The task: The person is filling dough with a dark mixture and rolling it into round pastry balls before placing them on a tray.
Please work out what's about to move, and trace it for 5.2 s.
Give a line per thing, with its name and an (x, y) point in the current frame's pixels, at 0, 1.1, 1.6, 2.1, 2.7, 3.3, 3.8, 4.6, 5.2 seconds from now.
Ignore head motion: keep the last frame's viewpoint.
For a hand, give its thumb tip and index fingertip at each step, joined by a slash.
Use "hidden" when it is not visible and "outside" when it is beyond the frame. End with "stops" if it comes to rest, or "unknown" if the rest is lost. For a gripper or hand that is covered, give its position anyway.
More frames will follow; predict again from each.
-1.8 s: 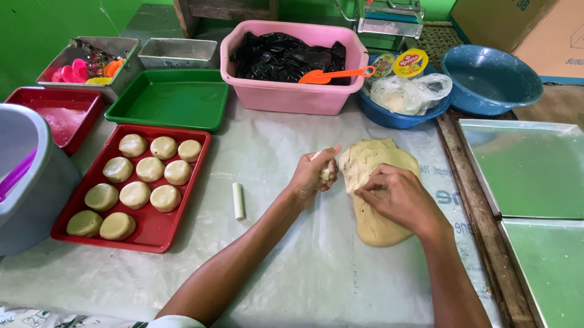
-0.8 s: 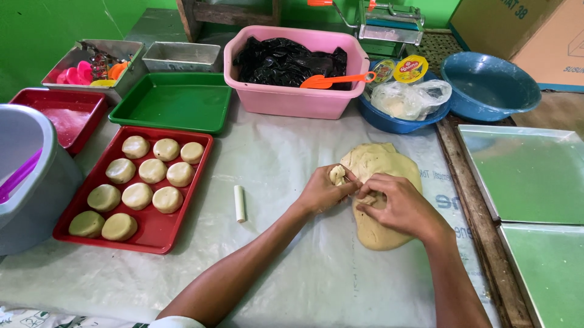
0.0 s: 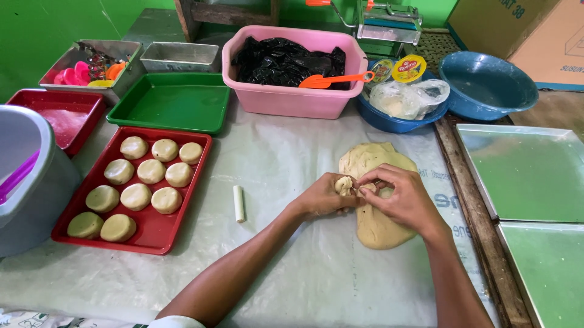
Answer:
small pale dough ball: (344, 187) (345, 181) (338, 178) (337, 184) (318, 170) (320, 170) (331, 173) (342, 183) (346, 180)
left hand: (362, 204)/(358, 193) (369, 182)/(367, 180) (353, 170)/(347, 178) (343, 165)/(355, 172) (340, 156)/(324, 179) (340, 159)/(329, 180) (352, 161)/(340, 186) (351, 189)/(344, 197) (359, 184)/(349, 200)
right hand: (362, 193)/(358, 184) (374, 167)/(378, 161) (356, 175)/(364, 167) (355, 179)/(360, 173) (355, 187)/(363, 156) (359, 193)/(370, 160) (356, 174)/(354, 154) (343, 188)/(340, 179) (360, 177)/(358, 169)

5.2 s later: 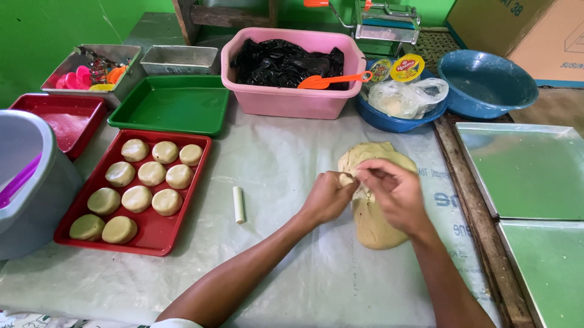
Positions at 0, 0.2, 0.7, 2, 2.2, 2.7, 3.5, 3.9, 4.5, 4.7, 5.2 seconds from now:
small pale dough ball: (344, 180) (333, 171) (302, 170) (310, 180) (311, 182) hidden hidden (289, 205) (282, 191) (329, 200) (304, 186)
left hand: (358, 184)/(348, 200) (352, 170)/(336, 191) (302, 150)/(314, 152) (320, 164)/(336, 168) (333, 179)/(339, 161) (292, 143)/(289, 180) (267, 146)/(321, 151) (263, 155)/(305, 145) (262, 158)/(262, 125) (346, 227)/(320, 153) (317, 186)/(279, 131)
right hand: (358, 177)/(356, 169) (370, 171)/(375, 158) (358, 189)/(349, 185) (297, 173)/(308, 126) (327, 173)/(332, 136) (312, 170)/(308, 149) (296, 172)/(294, 158) (274, 211)/(288, 153) (284, 211)/(287, 152) (358, 164)/(344, 124) (339, 171)/(306, 141)

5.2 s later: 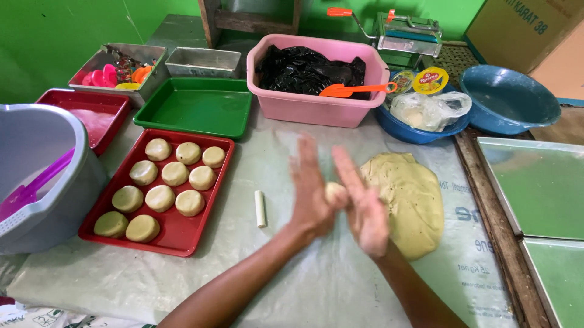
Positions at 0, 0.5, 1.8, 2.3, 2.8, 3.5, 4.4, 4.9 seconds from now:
small pale dough ball: (335, 193) (307, 192) (327, 198) (345, 201) (365, 205) (356, 205) (378, 215) (344, 193)
left hand: (350, 194)/(311, 137) (277, 149)/(261, 124) (318, 176)/(303, 122) (391, 257)/(364, 155) (382, 237)/(353, 153) (377, 229)/(354, 147) (403, 273)/(384, 172) (349, 185)/(319, 126)
right hand: (374, 181)/(338, 148) (328, 192)/(310, 169) (352, 181)/(316, 166) (381, 167)/(343, 152) (431, 168)/(378, 128) (401, 170)/(359, 135) (413, 169)/(387, 138) (390, 179)/(345, 148)

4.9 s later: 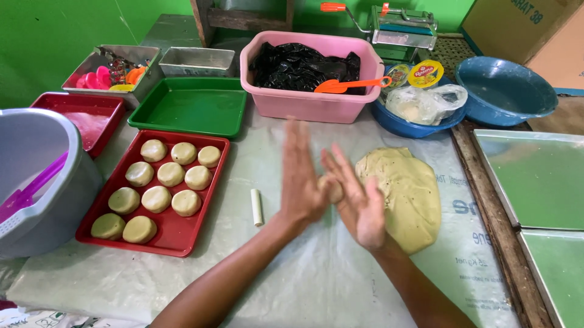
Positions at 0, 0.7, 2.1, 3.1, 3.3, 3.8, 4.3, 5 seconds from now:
small pale dough ball: (333, 190) (330, 188) (326, 174) (336, 177) (338, 188) (337, 189) (351, 185) (319, 184)
left hand: (337, 182)/(306, 124) (344, 186)/(313, 131) (337, 172)/(340, 171) (339, 179)/(330, 154) (342, 192)/(327, 152) (339, 181)/(323, 151) (350, 188)/(333, 158) (317, 153)/(338, 174)
right hand: (379, 175)/(334, 145) (377, 168)/(328, 149) (315, 192)/(330, 150) (331, 182)/(332, 160) (320, 200)/(330, 162) (320, 196)/(323, 171) (330, 187)/(334, 180) (311, 202)/(317, 167)

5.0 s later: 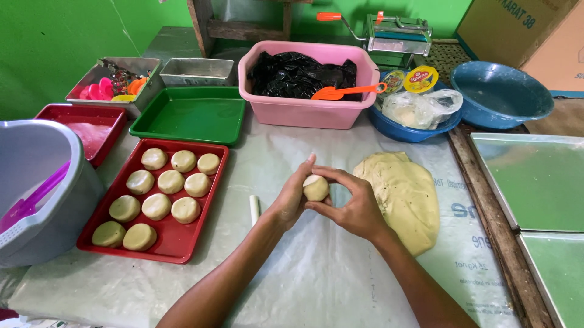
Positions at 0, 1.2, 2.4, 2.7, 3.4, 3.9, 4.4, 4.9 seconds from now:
small pale dough ball: (316, 188) (314, 187) (316, 185) (316, 185) (317, 174) (327, 169) (318, 166) (322, 171)
left hand: (313, 157)/(334, 178) (343, 199)/(332, 188) (341, 197)/(332, 185) (342, 196)/(332, 182) (318, 166)/(318, 145) (329, 166)/(328, 161) (320, 160)/(322, 161) (326, 166)/(324, 161)
right hand: (308, 205)/(312, 171) (309, 198)/(306, 178) (319, 192)/(310, 172) (321, 192)/(313, 169) (328, 170)/(320, 173) (324, 179)/(331, 163) (324, 180)/(335, 153) (332, 173)/(330, 157)

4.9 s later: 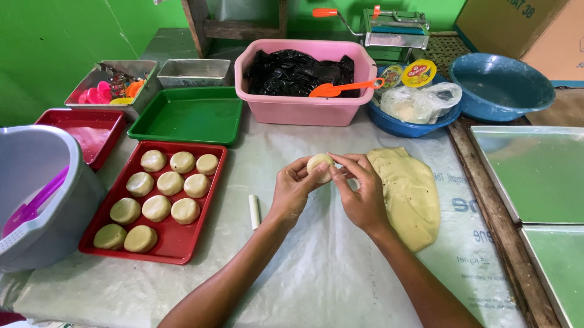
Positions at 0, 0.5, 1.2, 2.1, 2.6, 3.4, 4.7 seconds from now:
small pale dough ball: (320, 169) (320, 172) (334, 181) (324, 180) (314, 180) stops
left hand: (324, 164)/(323, 158) (322, 163)/(323, 161) (343, 190)/(331, 159) (332, 177)/(339, 163) (342, 189)/(329, 156) (341, 201)/(328, 167) (336, 194)/(324, 159)
right hand: (331, 170)/(328, 154) (332, 170)/(324, 155) (321, 191)/(322, 157) (312, 192)/(324, 168) (318, 184)/(317, 173) (310, 194)/(304, 180) (322, 192)/(312, 171)

